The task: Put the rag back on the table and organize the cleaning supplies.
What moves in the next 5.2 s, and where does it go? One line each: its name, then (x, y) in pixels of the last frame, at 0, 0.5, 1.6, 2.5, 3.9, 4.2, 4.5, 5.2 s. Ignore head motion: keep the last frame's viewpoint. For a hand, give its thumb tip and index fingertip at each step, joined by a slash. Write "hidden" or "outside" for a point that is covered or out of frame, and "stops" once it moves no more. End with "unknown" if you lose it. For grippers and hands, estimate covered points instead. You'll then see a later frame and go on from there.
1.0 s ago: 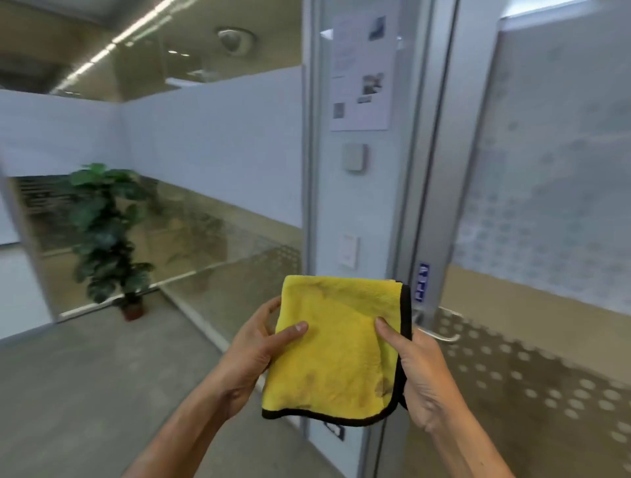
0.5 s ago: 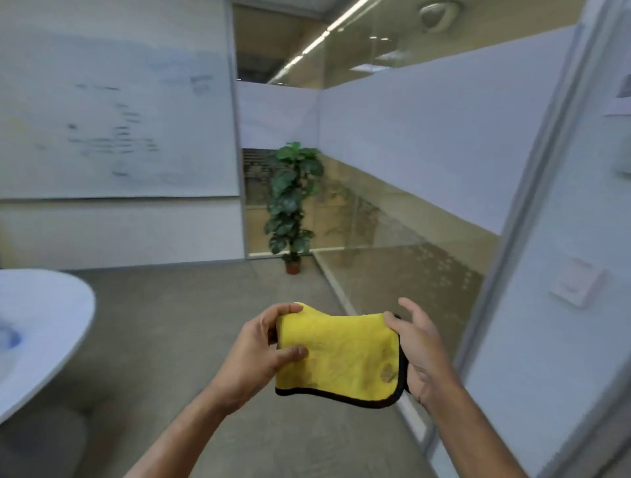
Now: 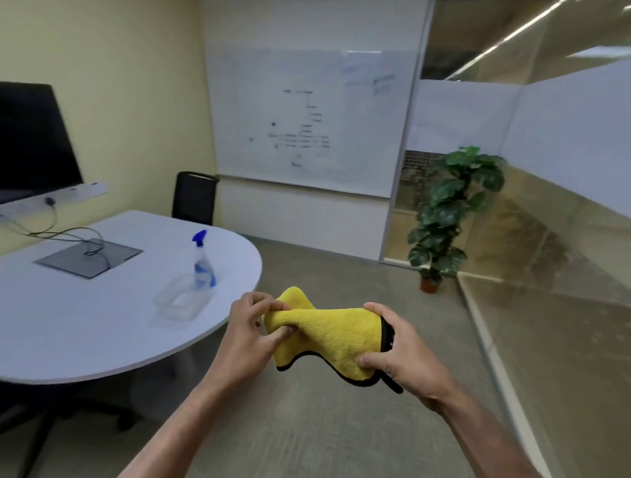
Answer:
yellow rag with black trim: (330, 337) (192, 285) (175, 273) (180, 287) (179, 294) stops
spray bottle with blue nozzle: (203, 264) (203, 264) (203, 264) (203, 264) (210, 264) (206, 247) (196, 254) (195, 277)
left hand: (295, 331)/(293, 312) (166, 270)/(164, 266) (162, 271)/(152, 267) (171, 285)/(166, 283) (200, 255)/(203, 250) (194, 240)/(197, 234) (184, 244)/(189, 239) (185, 266)/(189, 258)
right hand: (358, 365)/(360, 309) (221, 289)/(230, 288) (193, 271)/(199, 268) (191, 284)/(199, 285) (200, 254)/(207, 248) (194, 238)/(201, 232) (184, 242)/(190, 236) (183, 264)/(194, 257)

